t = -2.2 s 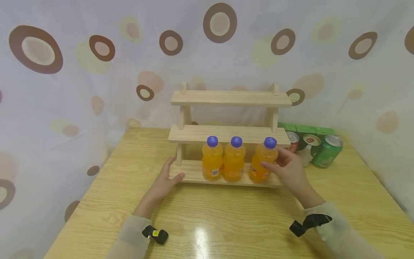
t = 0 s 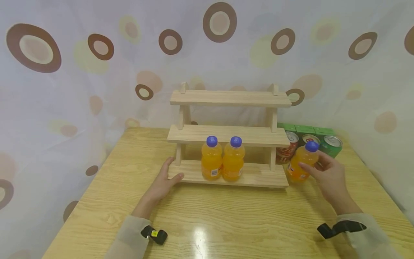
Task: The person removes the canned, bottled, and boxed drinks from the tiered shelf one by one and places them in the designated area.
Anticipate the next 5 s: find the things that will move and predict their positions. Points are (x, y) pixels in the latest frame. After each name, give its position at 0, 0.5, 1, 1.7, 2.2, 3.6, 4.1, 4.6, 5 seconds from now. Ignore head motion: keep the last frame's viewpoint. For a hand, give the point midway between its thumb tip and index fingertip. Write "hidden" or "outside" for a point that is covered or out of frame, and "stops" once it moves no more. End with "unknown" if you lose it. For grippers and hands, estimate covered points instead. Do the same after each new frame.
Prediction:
right hand: (303, 155) (299, 154) (297, 155) (307, 159) (313, 162) (280, 162) (265, 159) (253, 155) (244, 153)

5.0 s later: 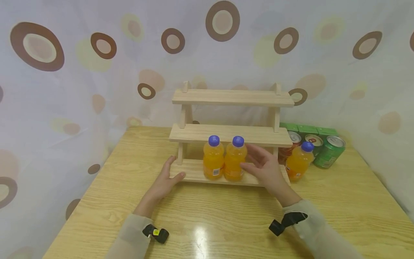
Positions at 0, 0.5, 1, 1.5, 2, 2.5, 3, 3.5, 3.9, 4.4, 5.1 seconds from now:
orange soda bottle with blue cap: (235, 159) (235, 159) (241, 161) (254, 165) (269, 168) (294, 174) (319, 177) (327, 171) (323, 168) (321, 166) (321, 165)
right hand: (246, 152) (240, 151) (245, 153) (259, 156) (273, 159) (298, 165) (323, 167) (330, 162) (326, 159) (324, 158) (337, 168)

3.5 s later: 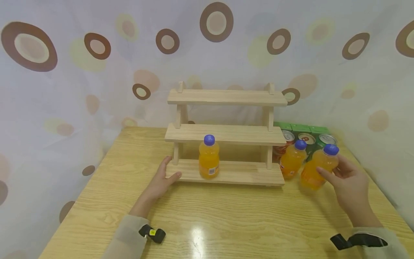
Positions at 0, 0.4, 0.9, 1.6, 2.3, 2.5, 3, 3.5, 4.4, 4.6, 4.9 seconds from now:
orange soda bottle with blue cap: (209, 158) (209, 158) (209, 158) (209, 158) (209, 158) (209, 158) (209, 158) (209, 158) (209, 158) (214, 160) (225, 162)
right hand: (322, 159) (318, 156) (317, 155) (329, 165) (305, 172) (291, 170) (260, 165) (236, 157) (212, 148) (216, 150) (229, 151)

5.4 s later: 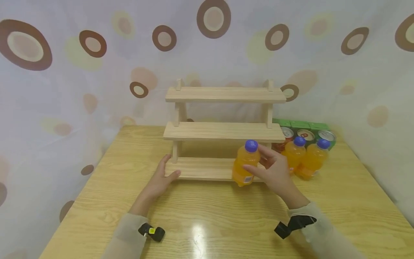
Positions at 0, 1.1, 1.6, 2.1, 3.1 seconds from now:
orange soda bottle with blue cap: (245, 164) (312, 176) (336, 173) (340, 168) (334, 159)
right hand: (250, 153) (317, 164) (342, 161) (347, 156) (339, 149)

